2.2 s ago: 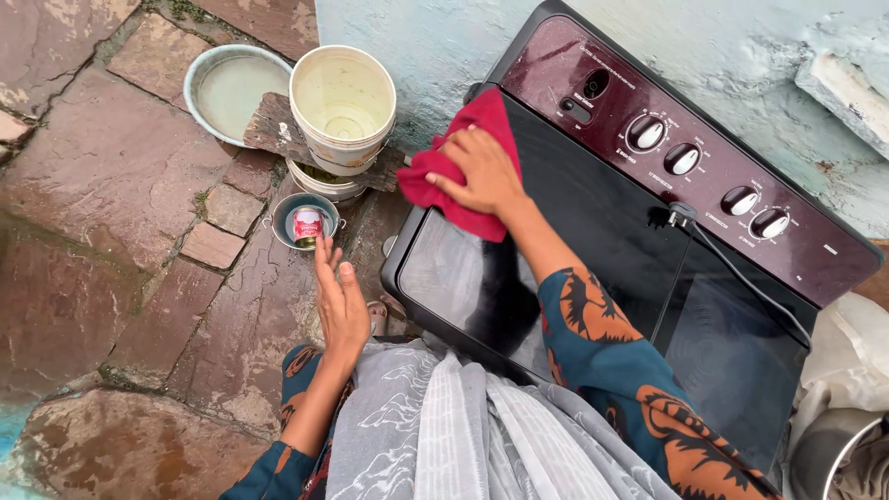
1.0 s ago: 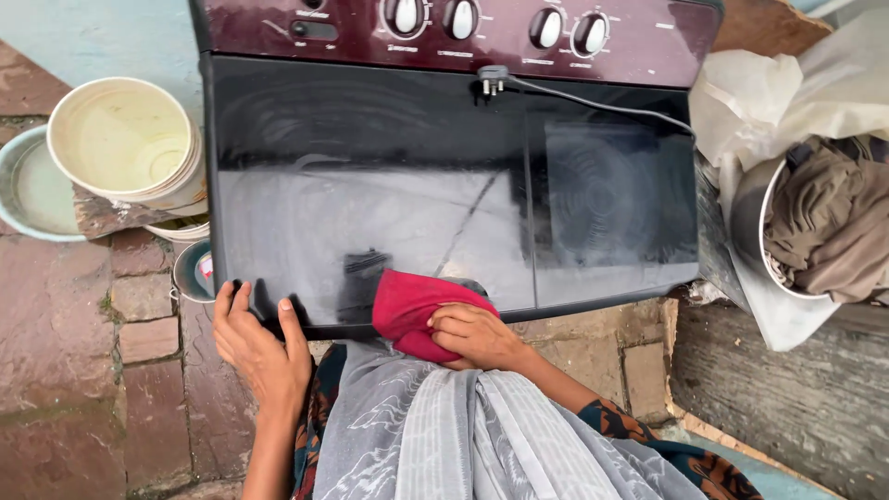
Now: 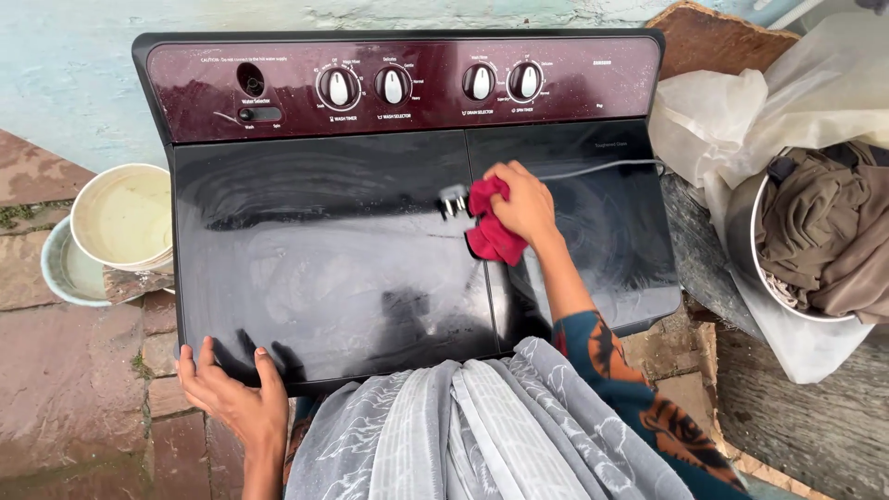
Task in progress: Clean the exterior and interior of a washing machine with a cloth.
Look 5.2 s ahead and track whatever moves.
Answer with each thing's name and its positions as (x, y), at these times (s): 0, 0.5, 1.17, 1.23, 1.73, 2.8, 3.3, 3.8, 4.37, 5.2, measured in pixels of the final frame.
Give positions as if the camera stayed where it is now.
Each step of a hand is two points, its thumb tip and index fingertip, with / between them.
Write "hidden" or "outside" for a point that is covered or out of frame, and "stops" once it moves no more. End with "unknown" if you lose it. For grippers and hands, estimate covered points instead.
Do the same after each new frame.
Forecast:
red cloth: (493, 222) (548, 309) (558, 335) (556, 340) (511, 346) (570, 213) (453, 245) (538, 22) outside outside
black power plug with grey cord: (454, 200) (521, 308) (546, 298) (541, 316) stops
large dark glass washing machine lid: (336, 253) (336, 253) (336, 253) (336, 253) (332, 257) (338, 141) hidden hidden (247, 61) (186, 62)
left hand: (260, 352)/(205, 341) (250, 351)/(187, 346) (249, 355)/(194, 350) (244, 352)/(194, 349) (177, 367)/(183, 362) (31, 118)/outside unknown
right hand: (497, 198)/(487, 178) (562, 294)/(535, 274) (543, 308)/(592, 290) (543, 309)/(593, 289) (455, 369)/(449, 343) (539, 180)/(611, 183) (484, 246)/(498, 238) (556, 40)/outside outside (70, 2)/outside

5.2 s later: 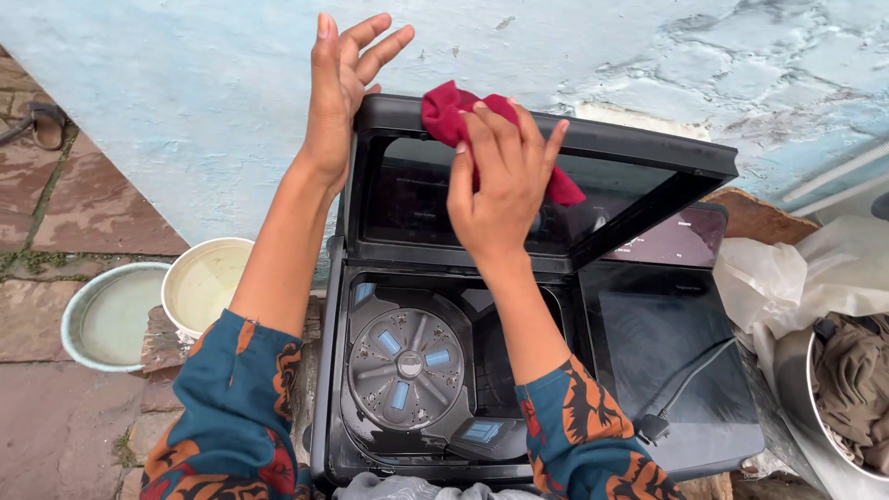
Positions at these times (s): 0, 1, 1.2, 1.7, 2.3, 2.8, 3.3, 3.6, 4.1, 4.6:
red cloth: (486, 135) (401, 167) (398, 220) (388, 220) (396, 256) (505, 273) (410, 261) (373, 258) (368, 290) (369, 303)
left hand: (328, 41)/(385, 17) (335, 110)/(362, 128) (335, 135)/(369, 155) (324, 218)/(345, 218) (314, 230)/(356, 224) (337, 231)/(343, 219) (341, 236)/(345, 225) stops
right hand: (468, 146)/(472, 114) (367, 180)/(336, 153) (366, 240)/(343, 220) (374, 247)/(342, 221) (375, 280)/(348, 258) (482, 277)/(475, 251) (405, 272)/(397, 247) (380, 271)/(367, 246) (372, 268)/(362, 241) (368, 274)/(364, 241)

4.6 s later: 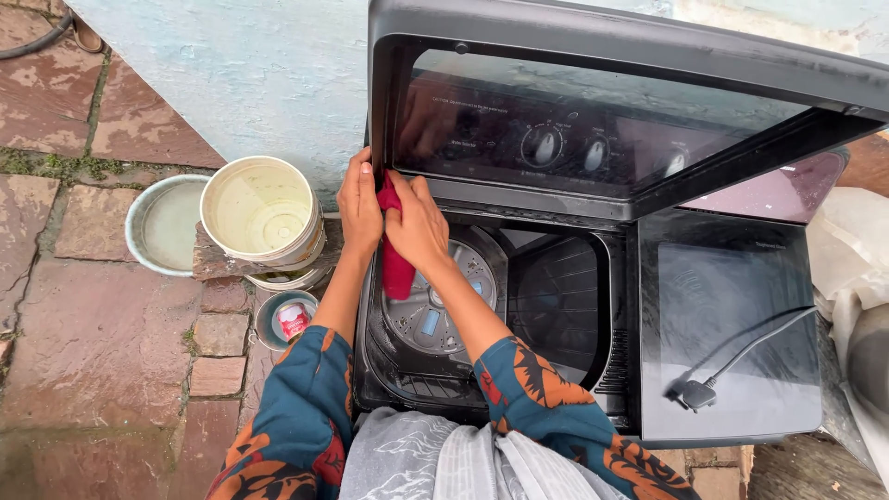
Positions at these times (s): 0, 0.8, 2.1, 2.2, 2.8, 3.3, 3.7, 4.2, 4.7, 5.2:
red cloth: (396, 239) (433, 199) (606, 226) (608, 227) (603, 235) (596, 239) (556, 223) (440, 210) (412, 215) (388, 228)
left hand: (365, 162)/(372, 147) (365, 161)/(371, 145) (375, 158)/(385, 142) (376, 158)/(385, 142) (376, 157)/(389, 144) (374, 156)/(387, 145) (373, 156)/(386, 145) (363, 157)/(374, 141) (350, 160)/(369, 142) (333, 165)/(365, 147)
right hand: (396, 207)/(393, 168) (442, 224)/(431, 177) (608, 237)/(626, 196) (612, 236)/(634, 196) (608, 235)/(628, 196) (608, 233)/(636, 195) (554, 235)/(581, 188) (427, 230)/(431, 183) (411, 245)/(392, 199) (407, 254)/(384, 228)

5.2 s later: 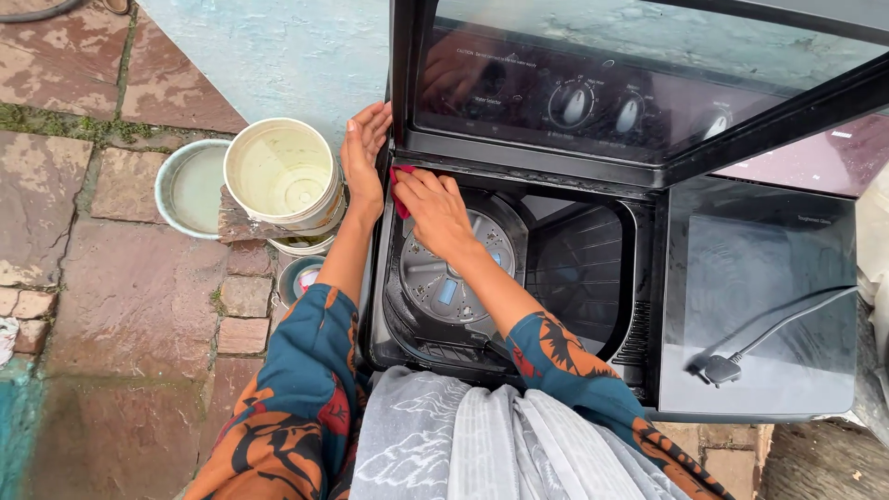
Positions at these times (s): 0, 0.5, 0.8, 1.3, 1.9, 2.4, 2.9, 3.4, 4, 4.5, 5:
red cloth: (403, 190) (401, 172) (415, 180) (382, 157) (395, 167) (417, 178) (448, 170) (476, 179) (410, 163) (532, 191) (562, 189)
left hand: (346, 121)/(380, 104) (353, 129)/(382, 114) (354, 130)/(383, 117) (349, 131)/(377, 117) (348, 132)/(378, 119) (350, 131)/(377, 118) (350, 130)/(377, 117) (350, 130)/(377, 118) (351, 128)/(377, 116) (364, 127)/(386, 117) (365, 131)/(388, 124)
right hand: (421, 217)/(398, 189) (417, 192)/(395, 155) (431, 190)/(412, 149) (406, 179)/(385, 144) (413, 186)/(394, 152) (438, 189)/(422, 149) (452, 192)/(445, 155) (480, 198)/(481, 160) (425, 195)/(417, 149) (540, 195)/(550, 166) (556, 216)/(573, 174)

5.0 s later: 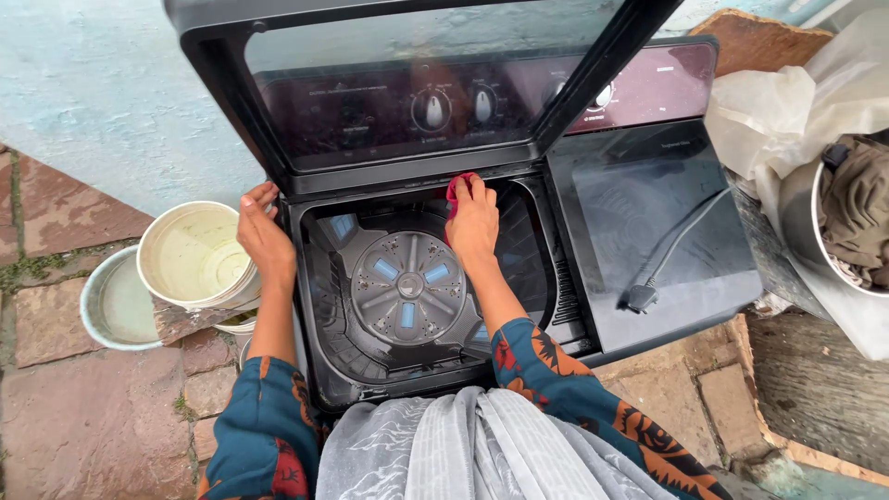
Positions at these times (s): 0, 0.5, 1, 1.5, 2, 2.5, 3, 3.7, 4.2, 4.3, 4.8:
red cloth: (456, 196) (461, 230) (460, 228) (437, 230) (444, 234) (428, 232) (423, 215) (474, 217) (444, 207) (451, 213) (493, 189)
left hand: (245, 198)/(272, 185) (247, 196)/(274, 185) (250, 194)/(275, 183) (251, 195)/(275, 184) (252, 195)/(276, 184) (250, 195)/(273, 187) (249, 198)/(273, 189) (249, 198)/(274, 187) (253, 193)/(274, 185) (254, 192)/(276, 184) (261, 187)/(280, 180)
right hand: (460, 221)/(461, 180) (474, 224)/(471, 180) (461, 226)/(460, 183) (453, 222)/(452, 175) (459, 227)/(458, 174) (438, 201)/(443, 184) (453, 189)/(450, 190) (507, 185)/(510, 176) (463, 200)/(484, 171) (454, 202)/(477, 173) (494, 190)/(528, 164)

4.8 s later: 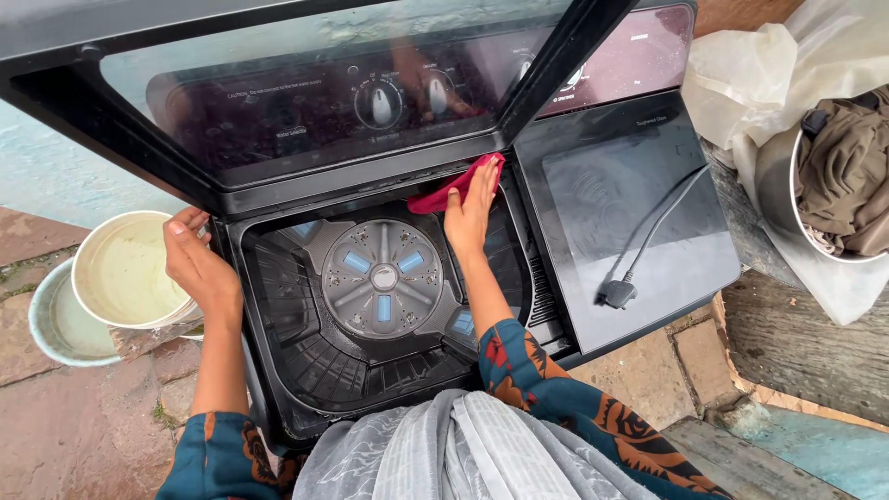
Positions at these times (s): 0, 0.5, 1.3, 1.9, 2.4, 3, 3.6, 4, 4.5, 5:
red cloth: (451, 189) (445, 186) (465, 195) (453, 200) (453, 203) (396, 214) (420, 207) (433, 259) (400, 258) (415, 265)
left hand: (173, 223)/(200, 208) (357, 239)/(356, 219) (408, 224)/(408, 159) (404, 233)/(403, 163) (403, 235)/(403, 164) (398, 267)/(386, 230) (420, 240)/(409, 214) (430, 233)/(436, 227) (354, 329)/(347, 313) (346, 340)/(345, 325)
right hand: (453, 189)/(487, 159) (471, 193)/(486, 136) (439, 205)/(474, 158) (470, 211)/(486, 163) (480, 212)/(495, 163) (424, 219)/(423, 173) (427, 217)/(426, 187) (460, 235)/(455, 213) (417, 285)/(413, 283) (398, 293)/(392, 276)

